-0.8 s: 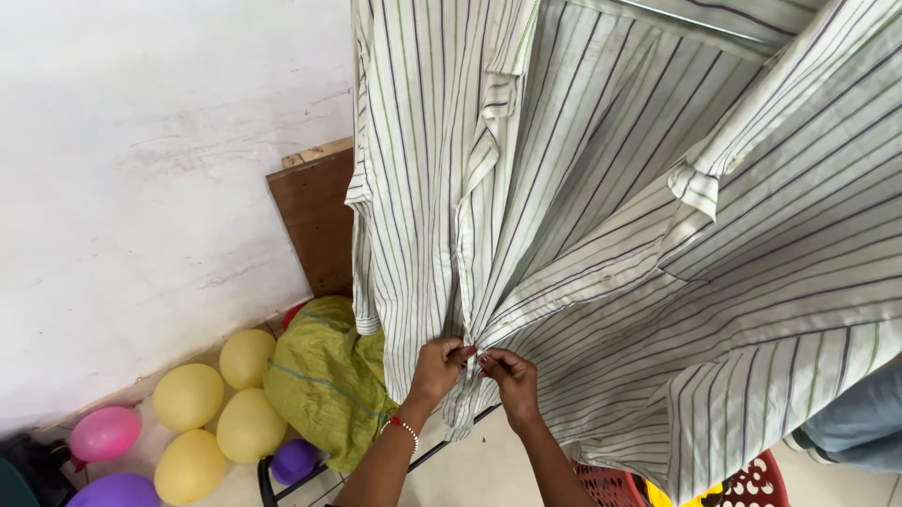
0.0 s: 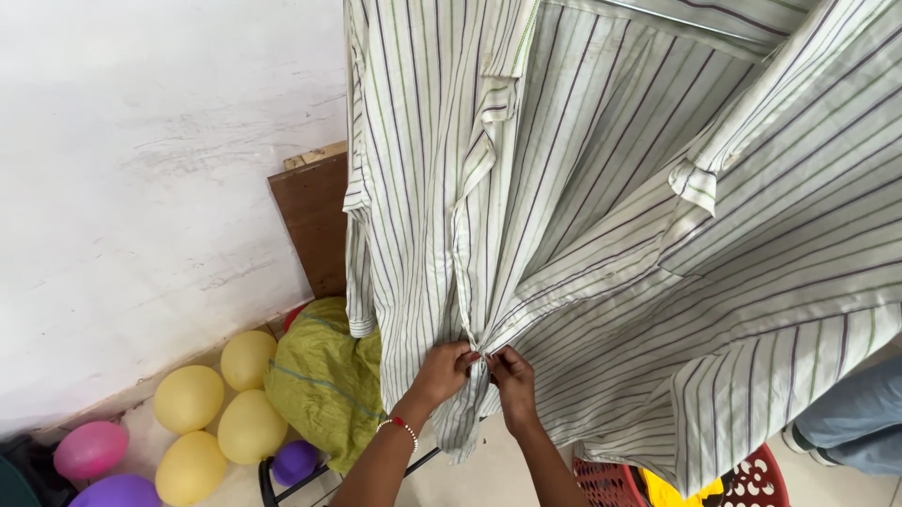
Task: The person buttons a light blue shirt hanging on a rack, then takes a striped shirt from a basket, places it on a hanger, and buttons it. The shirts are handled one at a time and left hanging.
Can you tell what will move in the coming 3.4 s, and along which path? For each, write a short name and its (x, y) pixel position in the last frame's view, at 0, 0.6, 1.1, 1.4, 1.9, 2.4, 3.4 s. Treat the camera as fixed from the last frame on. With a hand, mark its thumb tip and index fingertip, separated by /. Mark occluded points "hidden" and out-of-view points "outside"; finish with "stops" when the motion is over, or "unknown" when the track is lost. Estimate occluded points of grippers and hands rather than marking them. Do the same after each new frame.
white striped shirt: (599, 232) (596, 233) (602, 241) (597, 243) (600, 243) (611, 225) (617, 213)
left hand: (474, 358)/(468, 364) (480, 354)/(478, 362) (485, 356)/(477, 363) (495, 359)/(492, 360) (497, 260)/(489, 244) (566, 121)/(570, 80) (646, 43)/(637, 27)
right hand: (490, 358)/(487, 364) (496, 352)/(494, 354) (490, 360)/(487, 359) (498, 365)/(500, 354) (574, 282)/(631, 265) (660, 156)/(679, 151) (715, 141)/(674, 168)

